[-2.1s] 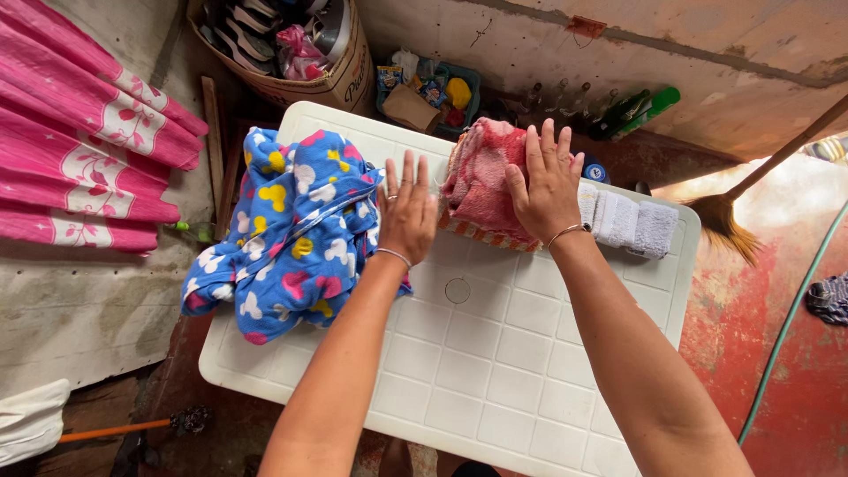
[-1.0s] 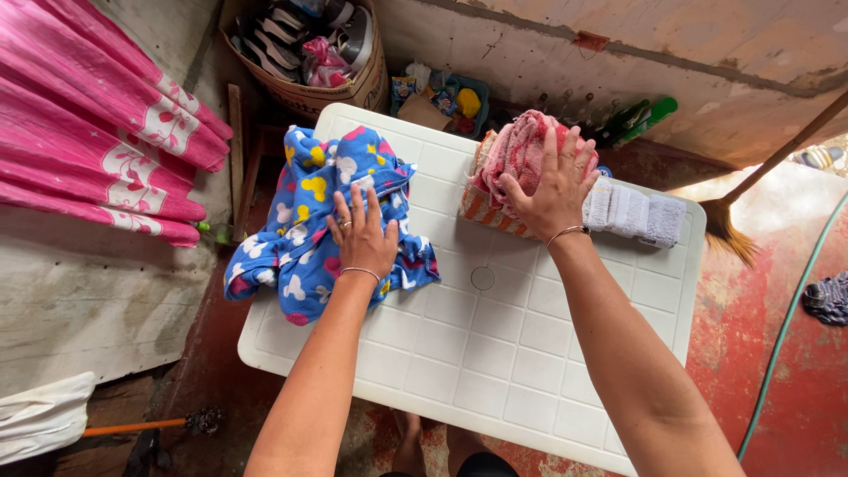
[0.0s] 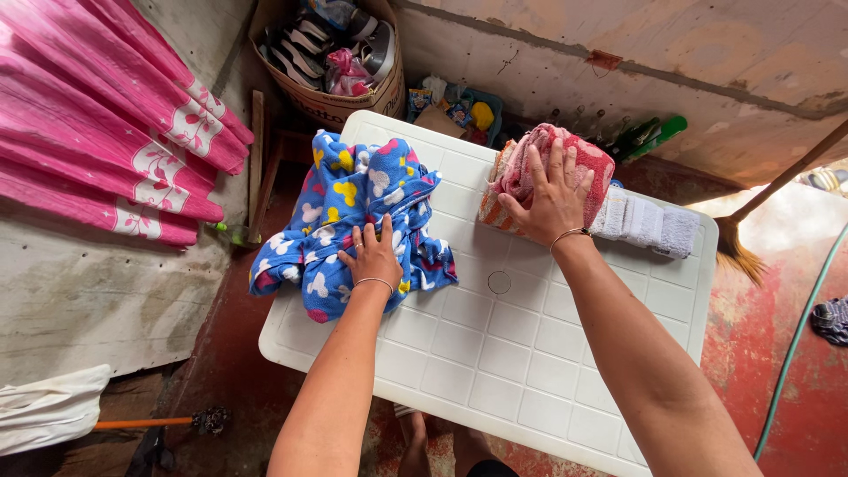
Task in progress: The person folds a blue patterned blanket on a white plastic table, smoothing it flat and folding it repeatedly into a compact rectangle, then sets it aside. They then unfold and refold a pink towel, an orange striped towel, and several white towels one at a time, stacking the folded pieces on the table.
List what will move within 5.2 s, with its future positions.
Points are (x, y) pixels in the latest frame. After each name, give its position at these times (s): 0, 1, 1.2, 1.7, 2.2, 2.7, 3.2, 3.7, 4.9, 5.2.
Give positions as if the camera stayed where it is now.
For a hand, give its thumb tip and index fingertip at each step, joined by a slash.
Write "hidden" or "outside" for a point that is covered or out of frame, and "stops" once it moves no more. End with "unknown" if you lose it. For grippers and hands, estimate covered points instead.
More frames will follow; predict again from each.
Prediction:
blue patterned blanket: (358, 225) (365, 231) (367, 253) (359, 314) (409, 361) (415, 345) (408, 336) (395, 296) (413, 387) (450, 410)
left hand: (390, 261)/(386, 215) (374, 227)/(382, 224) (352, 233)/(366, 229) (284, 287)/(294, 294) (381, 387)/(362, 357) (418, 382)/(415, 361) (386, 372)/(363, 341) (346, 358)/(326, 329) (216, 282)/(221, 270) (164, 327)/(159, 323)
right hand: (500, 199)/(532, 148) (449, 279)/(483, 220) (421, 294)/(446, 231) (457, 272)/(442, 258) (563, 321)/(566, 331) (572, 350)/(566, 336) (474, 352)/(468, 329) (425, 289)/(426, 248) (585, 397)/(581, 376) (697, 409)/(687, 378)

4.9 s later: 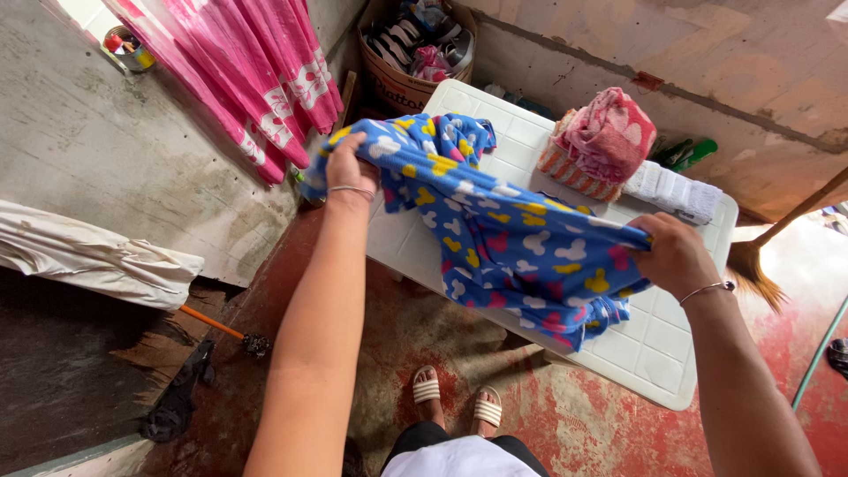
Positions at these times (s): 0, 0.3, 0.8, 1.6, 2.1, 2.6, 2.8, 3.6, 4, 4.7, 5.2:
blue patterned blanket: (493, 232) (528, 229) (590, 258) (545, 293) (527, 301) (535, 289) (545, 291) (588, 318) (562, 308) (523, 291) (514, 285)
left hand: (362, 134)/(365, 128) (351, 123)/(348, 120) (414, 167)/(424, 138) (553, 211)/(565, 200) (566, 207)/(563, 212) (597, 236)/(594, 217) (582, 210)/(586, 207) (618, 231)/(613, 219) (594, 227)/(585, 199) (538, 192)/(548, 196) (553, 171)/(537, 170)
right hand: (630, 249)/(629, 230) (720, 264)/(713, 238) outside (613, 226)/(599, 213) (564, 276)/(554, 269) (608, 220)/(593, 213) (643, 208)/(637, 203) (634, 198)/(627, 189) (600, 220)/(598, 204) (575, 209)/(578, 199) (546, 237)/(576, 193)

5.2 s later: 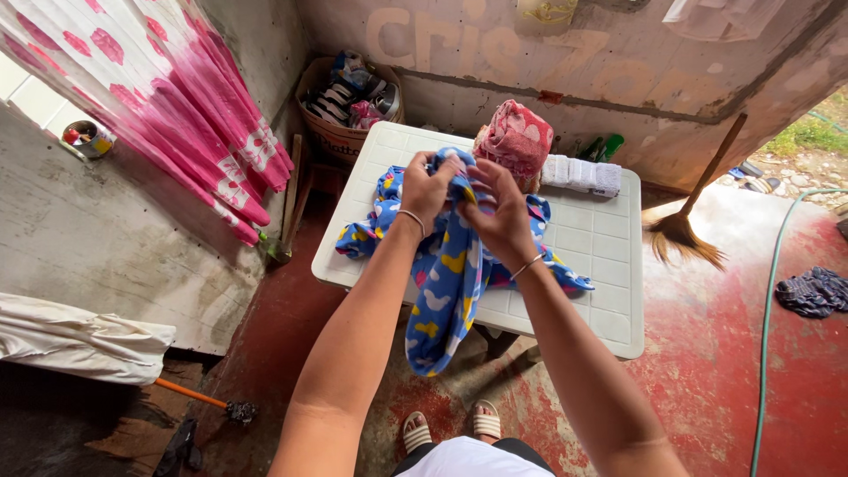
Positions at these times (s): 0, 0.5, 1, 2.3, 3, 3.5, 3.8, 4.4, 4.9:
blue patterned blanket: (450, 254) (449, 191) (440, 197) (385, 210) (502, 235) (481, 227) (474, 203) (501, 207) (513, 228)
left hand: (456, 155)/(448, 159) (393, 51)/(381, 53) (297, 111)/(279, 110) (298, 102)/(303, 111) (490, 192)/(474, 150) (479, 148)/(475, 148) (474, 124)/(468, 132) (409, 144)/(404, 139) (354, 113)/(350, 130)
right hand: (463, 207)/(478, 168) (499, 262)/(509, 240) (605, 146)/(596, 138) (467, 227)/(468, 218) (495, 149)/(488, 138) (566, 225)/(562, 251) (534, 224)/(504, 246) (665, 127)/(656, 130) (725, 188)/(731, 170)

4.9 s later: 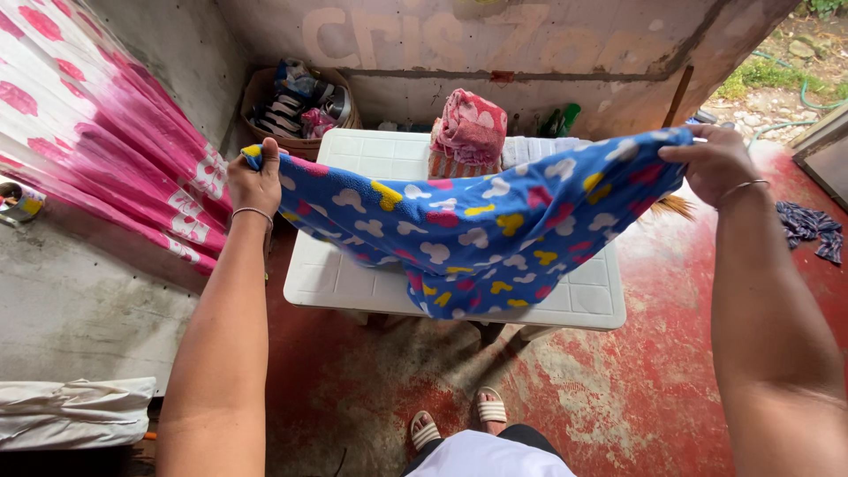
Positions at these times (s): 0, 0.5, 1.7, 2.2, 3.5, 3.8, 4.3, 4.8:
blue patterned blanket: (464, 225) (468, 216) (497, 188) (471, 262) (469, 270) (456, 261) (467, 199) (479, 116)
left hand: (276, 139)/(279, 155) (268, 133)/(255, 165) (244, 173)/(251, 190) (321, 291)/(311, 288) (311, 311)/(305, 295) (295, 272)/(289, 256) (260, 154)/(250, 128) (221, 81)/(194, 43)
right hand: (663, 148)/(666, 128) (687, 128)/(715, 102) (723, 146)/(722, 141) (641, 307)/(644, 303) (625, 323)/(636, 315) (646, 284)/(656, 278) (707, 159)/(694, 148) (778, 95)/(784, 77)

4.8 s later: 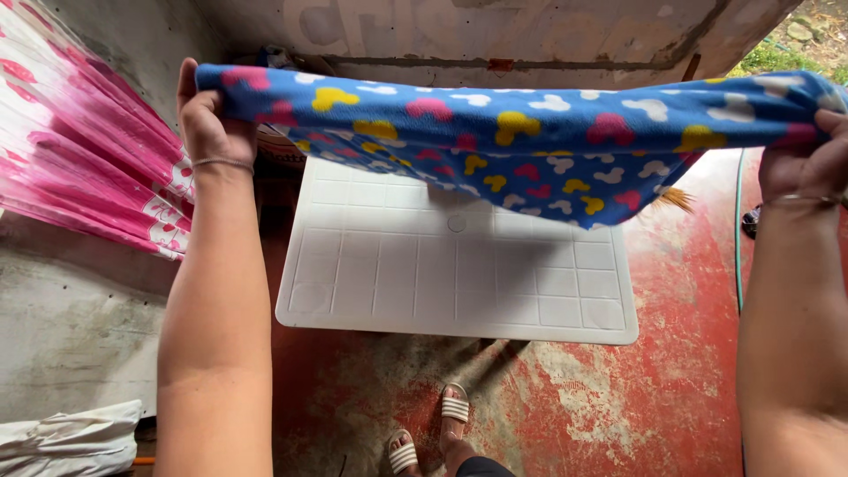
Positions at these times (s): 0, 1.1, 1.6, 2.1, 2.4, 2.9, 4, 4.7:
blue patterned blanket: (510, 139) (463, 288) (465, 253) (476, 235) (476, 232) (469, 225) stops
left hand: (219, 102)/(188, 60) (281, 341)/(278, 329) (274, 254)/(280, 239) (301, 191)/(303, 187) (332, 189)/(316, 176) (430, 236)/(413, 207) (430, 236)/(409, 208) (412, 237)/(409, 211)
right hand: (821, 116)/(827, 98) (664, 376)/(667, 374) (696, 275)/(702, 267) (658, 196)/(662, 198) (637, 191)/(642, 189) (458, 228)/(470, 196) (541, 212)/(552, 192) (409, 230)/(419, 207)

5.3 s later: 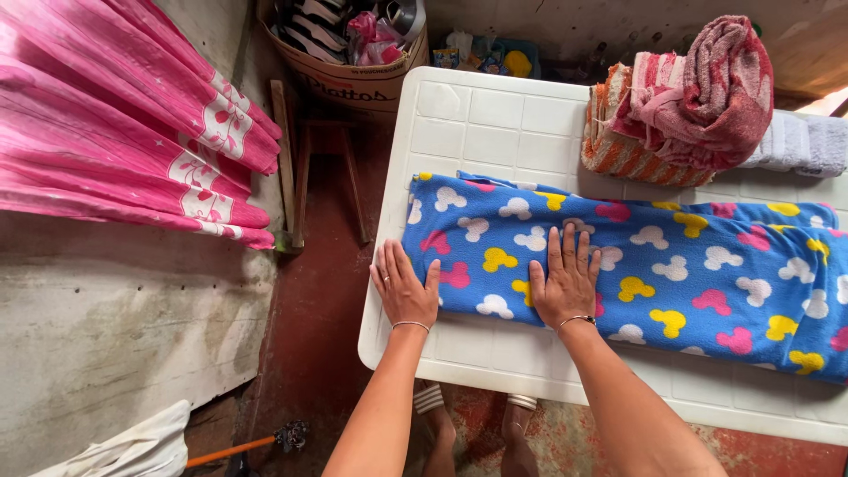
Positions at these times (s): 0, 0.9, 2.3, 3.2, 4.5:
blue patterned blanket: (623, 272) (628, 275) (602, 261) (624, 276) (597, 288)
left hand: (435, 260)/(395, 241) (414, 271)/(400, 282) (410, 281)/(390, 267) (399, 292)/(385, 275) (409, 231)/(379, 235)
right hand: (534, 265)/(555, 229) (533, 264)/(554, 228) (446, 216)/(470, 182) (431, 288)/(461, 241) (382, 337)/(384, 291)

